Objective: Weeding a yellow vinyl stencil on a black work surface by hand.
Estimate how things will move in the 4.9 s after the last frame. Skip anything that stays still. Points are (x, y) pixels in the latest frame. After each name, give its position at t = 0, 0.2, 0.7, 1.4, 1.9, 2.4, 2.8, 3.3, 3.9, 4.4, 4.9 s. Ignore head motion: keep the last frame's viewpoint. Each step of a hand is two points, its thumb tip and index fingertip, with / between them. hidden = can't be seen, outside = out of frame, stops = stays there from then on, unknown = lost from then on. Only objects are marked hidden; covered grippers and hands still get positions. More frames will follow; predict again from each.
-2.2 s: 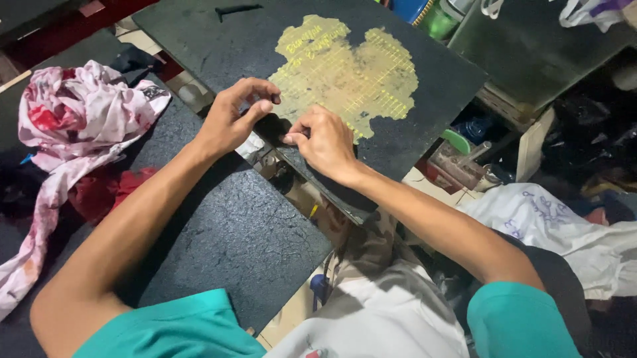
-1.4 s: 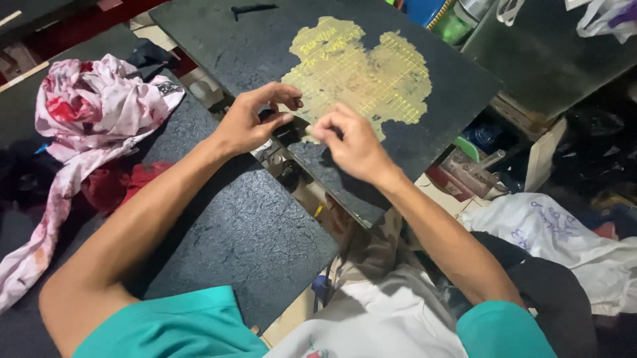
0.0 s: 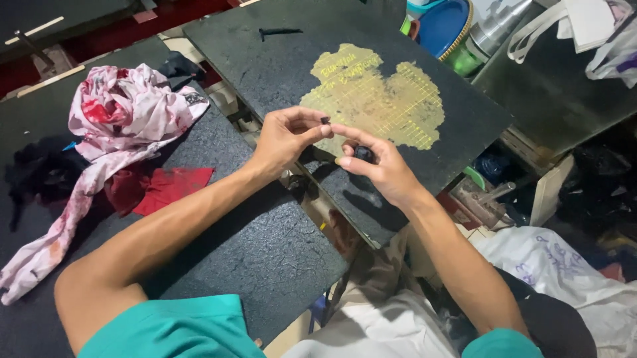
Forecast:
small black ball of peeled scraps: (364, 154) (362, 157) (369, 152) (354, 129) (357, 129) (365, 129) (366, 130) (387, 129) (423, 147) (410, 171) (435, 163)
left hand: (335, 132)/(330, 116) (334, 133)/(329, 117) (333, 137)/(333, 121) (346, 145)/(349, 122) (329, 155)/(354, 120) (327, 163)/(366, 125) (331, 159)/(361, 119) (327, 146)/(338, 130) (376, 174)/(372, 168) (375, 168)/(372, 160) (379, 172)/(379, 165)
right hand: (340, 161)/(335, 126) (336, 166)/(333, 128) (346, 157)/(341, 134) (340, 153)/(356, 109) (343, 141)/(349, 110) (353, 136)/(360, 111) (353, 134)/(366, 112) (391, 119)/(386, 112) (422, 148)/(430, 120) (393, 174)/(392, 153) (412, 155)/(413, 141)

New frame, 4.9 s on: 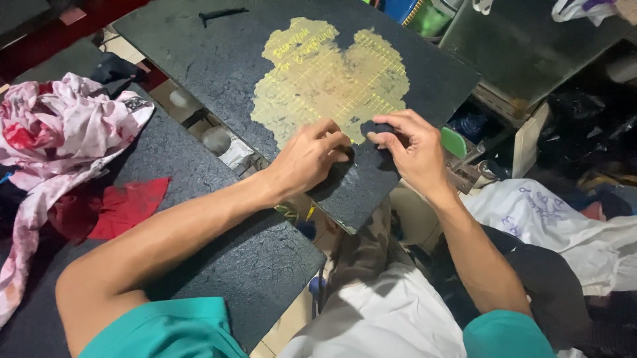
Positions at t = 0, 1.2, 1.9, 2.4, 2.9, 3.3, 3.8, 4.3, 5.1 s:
small black ball of peeled scraps: (400, 138) (401, 140) (359, 138) (361, 136) (362, 134) (363, 133) (379, 127) (385, 126) (386, 127)
left hand: (346, 155)/(345, 147) (343, 147)/(340, 150) (316, 121)/(331, 111) (312, 106)/(319, 96) (308, 104)/(315, 93) (337, 150)/(341, 144) (344, 147)/(340, 145) stops
right hand: (375, 133)/(375, 118) (374, 141)/(385, 144) (357, 137)/(341, 127) (334, 161)/(326, 142) (339, 152)/(336, 136) (374, 131)/(358, 119) (371, 129)/(375, 110) (376, 126)/(381, 110) (375, 126)/(378, 108)

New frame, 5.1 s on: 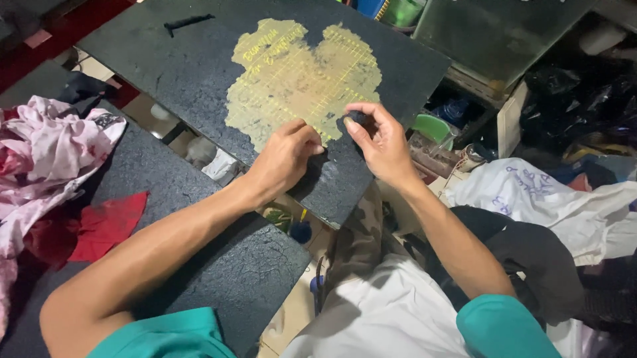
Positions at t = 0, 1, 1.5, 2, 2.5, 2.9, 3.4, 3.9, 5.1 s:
small black ball of peeled scraps: (358, 119) (359, 135) (359, 142) (333, 138) (326, 126) (319, 126) stops
left hand: (320, 146)/(318, 147) (315, 133)/(306, 123) (323, 145)/(323, 136) (344, 147)/(334, 123) (331, 137)/(331, 104) (335, 138)/(330, 108) (331, 131)/(328, 105) (320, 128)/(326, 103) (319, 126)/(328, 103)
right hand: (348, 120)/(349, 102) (322, 153)/(321, 151) (335, 140)/(339, 147) (348, 131)/(330, 116) (344, 125)/(340, 126) (337, 125)/(331, 133) (331, 122)/(326, 129) (335, 120)/(328, 131) (324, 119)/(319, 114)

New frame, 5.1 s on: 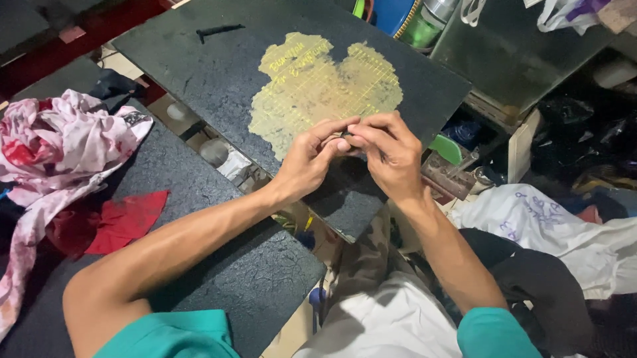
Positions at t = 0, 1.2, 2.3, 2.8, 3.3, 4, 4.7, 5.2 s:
small black ball of peeled scraps: (347, 134) (400, 129) hidden hidden hidden hidden hidden (382, 159)
left hand: (345, 139)/(356, 117) (355, 149)/(350, 153) (340, 132)/(340, 132) (324, 111)/(328, 112) (345, 151)/(348, 147) (353, 154)/(349, 155) (351, 149)/(350, 152) (349, 145)/(346, 147)
right hand: (352, 132)/(348, 127) (404, 114)/(393, 119) (368, 155)/(360, 146) (349, 148)/(359, 155) (362, 154)/(362, 154) (374, 140)/(369, 143) (377, 139)/(372, 140) (362, 159)/(359, 152)

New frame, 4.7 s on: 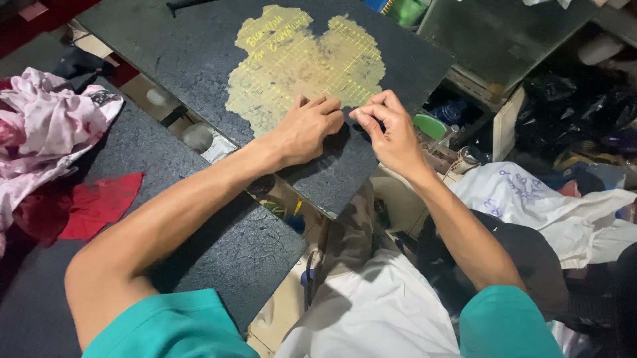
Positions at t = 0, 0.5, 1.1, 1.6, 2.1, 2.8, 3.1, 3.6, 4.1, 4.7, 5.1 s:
small black ball of peeled scraps: hidden (363, 134) (363, 123) (363, 114) hidden hidden hidden (363, 121) (370, 116) (378, 109) (365, 108)
left hand: (332, 125)/(331, 129) (329, 121)/(327, 123) (306, 87)/(307, 93) (315, 99)/(318, 99) (315, 98)/(318, 98) (317, 104)/(322, 102) (318, 109)/(322, 105) (326, 126)/(325, 126) (316, 113)/(324, 113) (336, 140)/(330, 138) (360, 147)/(352, 98)
right hand: (356, 113)/(352, 114) (343, 135)/(339, 128) (338, 123)/(341, 135) (344, 117)/(341, 113) (328, 131)/(333, 133) (330, 135)/(331, 130) (331, 131)/(334, 135) (340, 126)/(341, 126) (336, 128)/(333, 133) (357, 118)/(362, 110) (369, 95)/(363, 102)

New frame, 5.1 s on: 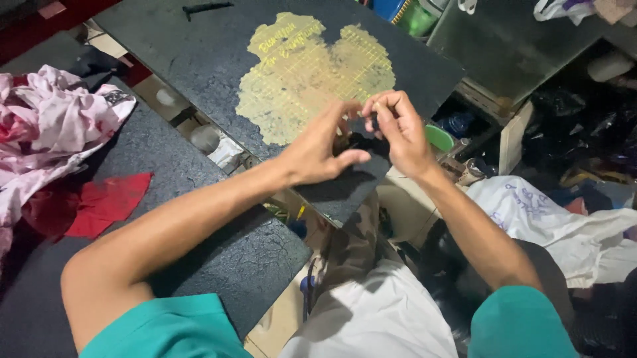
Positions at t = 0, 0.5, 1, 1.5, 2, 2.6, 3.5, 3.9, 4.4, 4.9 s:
small black ball of peeled scraps: (376, 119) (343, 99) (340, 104) (343, 105) (341, 105) (333, 106) (346, 117) (361, 126) (391, 114) (397, 11)
left hand: (369, 157)/(364, 108) (345, 108)/(347, 78) (352, 114)/(349, 86) (344, 109)/(355, 88) (346, 109)/(354, 87) (345, 105)/(354, 90) (348, 119)/(362, 91) (358, 131)/(371, 91) (356, 118)/(353, 90) (290, 14)/outside
right hand: (381, 107)/(375, 113) (390, 124)/(369, 84) (364, 145)/(350, 105) (361, 109)/(366, 115) (375, 102)/(362, 95) (400, 118)/(352, 106) (361, 117)/(370, 96) (350, 128)/(352, 115) (386, 116)/(383, 94) (380, 8)/(393, 17)

